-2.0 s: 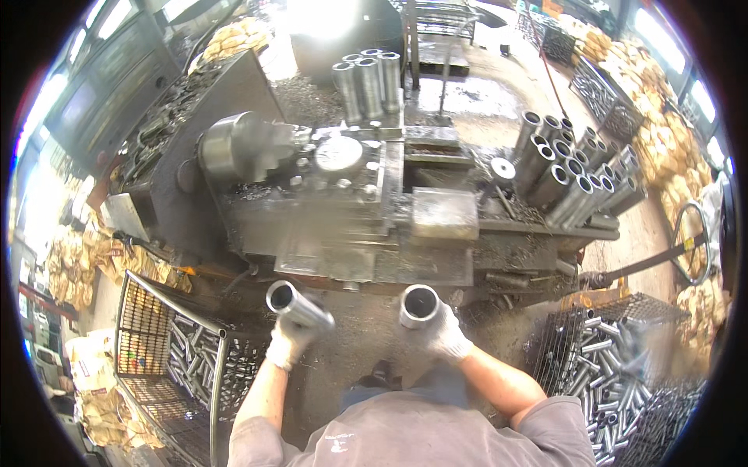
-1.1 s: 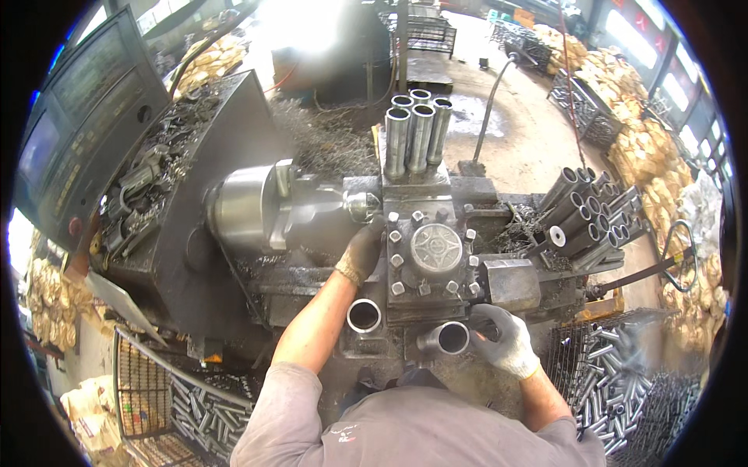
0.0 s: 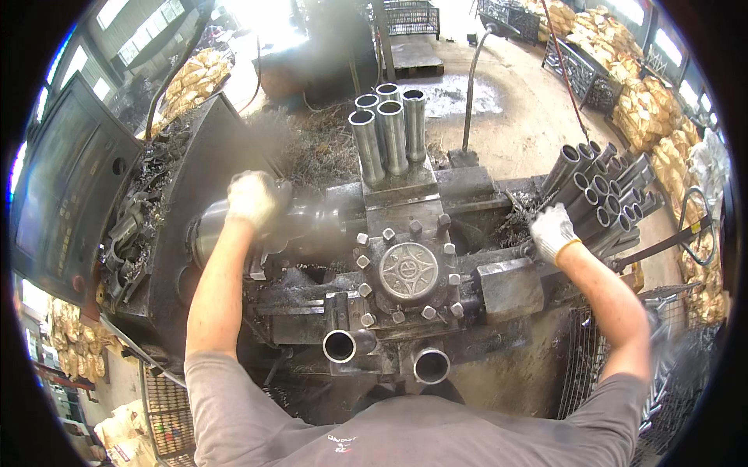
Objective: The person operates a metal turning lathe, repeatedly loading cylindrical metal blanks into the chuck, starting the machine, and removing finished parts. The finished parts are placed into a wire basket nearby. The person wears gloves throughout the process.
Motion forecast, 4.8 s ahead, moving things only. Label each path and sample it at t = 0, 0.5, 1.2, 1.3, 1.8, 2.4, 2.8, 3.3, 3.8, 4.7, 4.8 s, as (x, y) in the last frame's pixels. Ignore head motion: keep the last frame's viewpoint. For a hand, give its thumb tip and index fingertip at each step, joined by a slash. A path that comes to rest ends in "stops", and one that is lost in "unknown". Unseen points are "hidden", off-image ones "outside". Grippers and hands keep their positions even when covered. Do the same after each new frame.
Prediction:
flared steel tube: (331, 221) (331, 221) (331, 221) (331, 221) (331, 221) (331, 221) (328, 215) (326, 229) (285, 390) (547, 301) (534, 269)
steel plug gauge: (539, 225) (431, 197) (364, 221) (364, 221) (423, 206) (536, 254) (543, 249) (553, 242) (565, 233) stops
steel half sleeve: hidden hidden hidden hidden hidden hidden hidden hidden (330, 364) (330, 350) (333, 347)
steel half sleeve: hidden hidden hidden hidden hidden hidden hidden hidden (353, 346) (361, 372) (361, 372)
left hand: (295, 184)/(277, 196) (343, 235)/(334, 214) (337, 240)/(333, 206) (337, 240)/(334, 207) (326, 237)/(330, 207) (294, 129)/(289, 141) (253, 172)/(245, 156) (241, 223)/(231, 212) (296, 381)/(296, 331) (360, 358)/(321, 329) (364, 342)/(334, 318)
right hand: (542, 238)/(540, 225) (454, 212)/(455, 204) (392, 232)/(392, 224) (393, 233)/(393, 225) (449, 216)/(450, 210) (546, 244)/(546, 242) (356, 230)/(352, 205) (365, 243)/(364, 224) (336, 403)/(349, 364) (504, 307)/(511, 291) (497, 282)/(514, 259)

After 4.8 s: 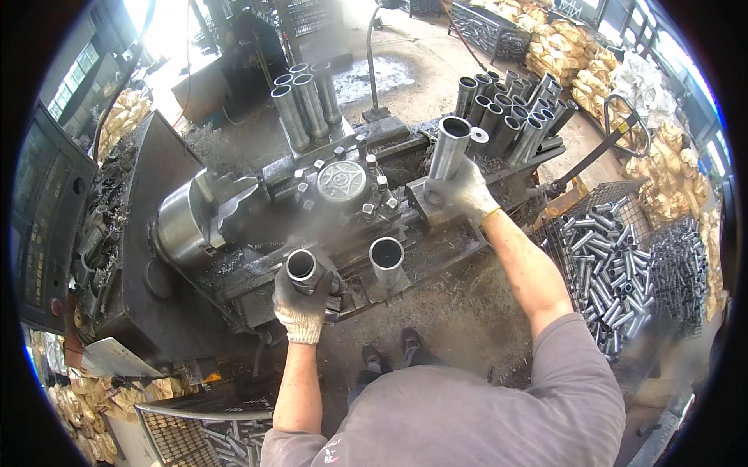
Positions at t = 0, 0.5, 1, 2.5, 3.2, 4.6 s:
flared steel tube: (302, 272) (255, 319) (240, 279) (257, 183) (254, 190) hidden
flared steel tube: (448, 154) (399, 181) (399, 181) (399, 181) (399, 181) outside
steel half sleeve: (300, 291) (245, 328) (240, 290) hidden hidden hidden
steel half sleeve: (333, 306) (320, 305) (262, 278) hidden hidden hidden
left hand: (327, 278)/(294, 261) (214, 316)/(244, 291) (208, 305)/(230, 268) (211, 393)/(221, 393) (74, 280)/(54, 268) outside
right hand: (428, 189)/(438, 169) (335, 323)/(327, 305) (258, 318)/(275, 283) (280, 196)/(279, 169) (527, 194)/(526, 179) outside

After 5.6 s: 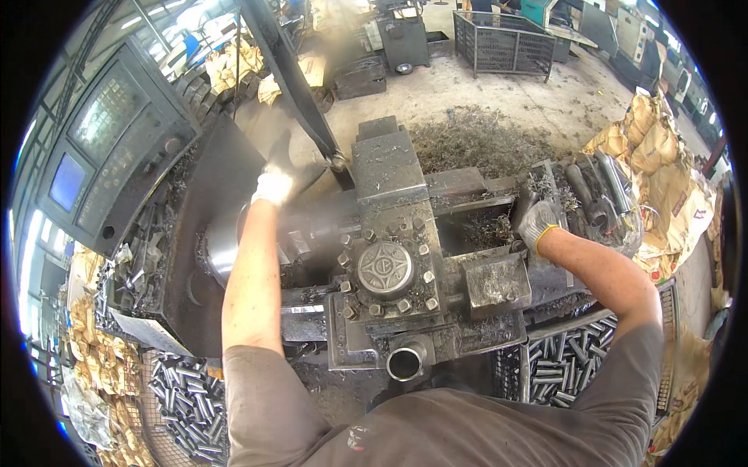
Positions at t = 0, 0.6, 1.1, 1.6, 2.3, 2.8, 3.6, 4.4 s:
steel plug gauge: (522, 212) (360, 225) (357, 226) (357, 226) (501, 214) (515, 207) stops
left hand: (320, 166)/(284, 134) (325, 239)/(323, 225) (324, 240)/(321, 226) (322, 238)/(320, 225) (328, 249)/(329, 211) (229, 399)/(219, 397) (237, 378)/(229, 373) (255, 245)/(228, 217)
right hand: (534, 232)/(533, 224) (383, 233)/(389, 225) (382, 233)/(389, 228) (381, 235)/(386, 227) (523, 216)/(528, 208) (529, 218)/(531, 215) (534, 234)/(534, 231) (346, 245)/(356, 231)

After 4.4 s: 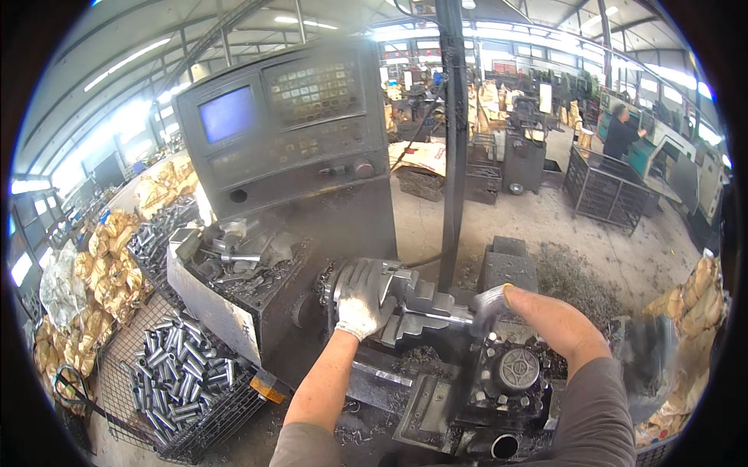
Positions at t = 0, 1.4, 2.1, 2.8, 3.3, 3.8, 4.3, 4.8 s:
flared steel tube: (496, 445) (496, 445) (384, 444) (460, 428) (522, 256) (623, 318) (464, 320) (450, 311)
flared steel tube: (456, 315) (455, 448) hidden hidden hidden hidden hidden hidden
steel half sleeve: hidden (393, 425) (373, 442) (446, 458) (520, 280) (619, 347) hidden hidden
steel half sleeve: hidden (431, 415) (435, 419) (468, 453) (533, 271) (637, 340) hidden hidden
left hand: (387, 300)/(379, 263) (394, 398)/(414, 406) (389, 412)/(402, 421) (451, 322)/(463, 306) (497, 181)/(498, 192) (528, 228)/(523, 215) (324, 397)/(327, 394) (245, 397)/(258, 405)
right hand: (463, 337)/(468, 328) outside (424, 443)/(434, 421) outside/(458, 422) (523, 301)/(541, 266) (603, 349)/(621, 302) (477, 339)/(480, 324) (465, 334)/(470, 321)

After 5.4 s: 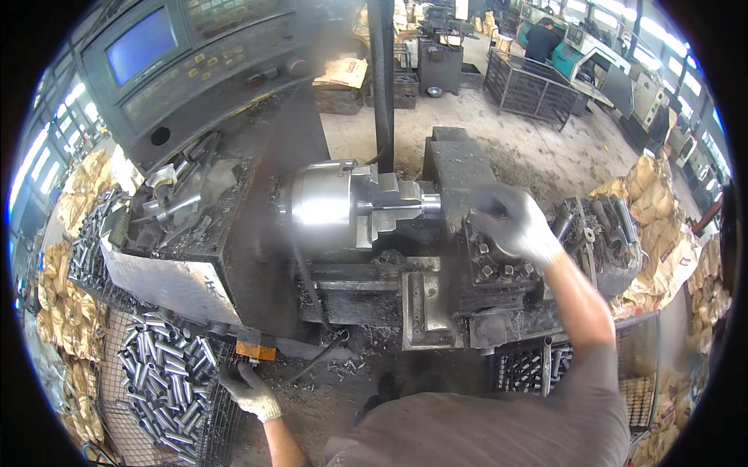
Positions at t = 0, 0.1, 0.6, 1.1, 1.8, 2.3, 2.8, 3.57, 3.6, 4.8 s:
left hand: (241, 359)/(231, 357) (245, 334)/(223, 326) (286, 114)/(262, 85) outside outside outside unknown
right hand: (474, 220)/(471, 197) (493, 269)/(488, 253) (464, 364)/(461, 347) (367, 445)/(358, 434) unknown

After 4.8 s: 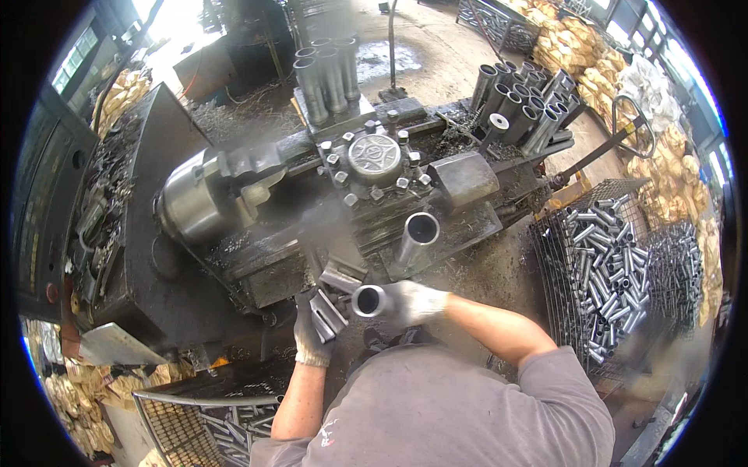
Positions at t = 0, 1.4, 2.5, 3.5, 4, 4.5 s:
flared steel tube: (374, 301) (321, 282) (292, 160) (285, 151) (293, 152) (293, 152)
steel half sleeve: (326, 315) (313, 286) hidden hidden hidden hidden
left hand: (299, 295)/(326, 282) (273, 270)/(295, 249) (233, 379)/(242, 372) (213, 374)/(223, 376) (132, 334)/(110, 335) (84, 262)/(62, 260)
right hand: (392, 325)/(377, 300) (315, 310)/(329, 280) (312, 175)/(301, 155) (299, 165)/(299, 146) (476, 155)/(474, 140) (487, 247)/(485, 233)

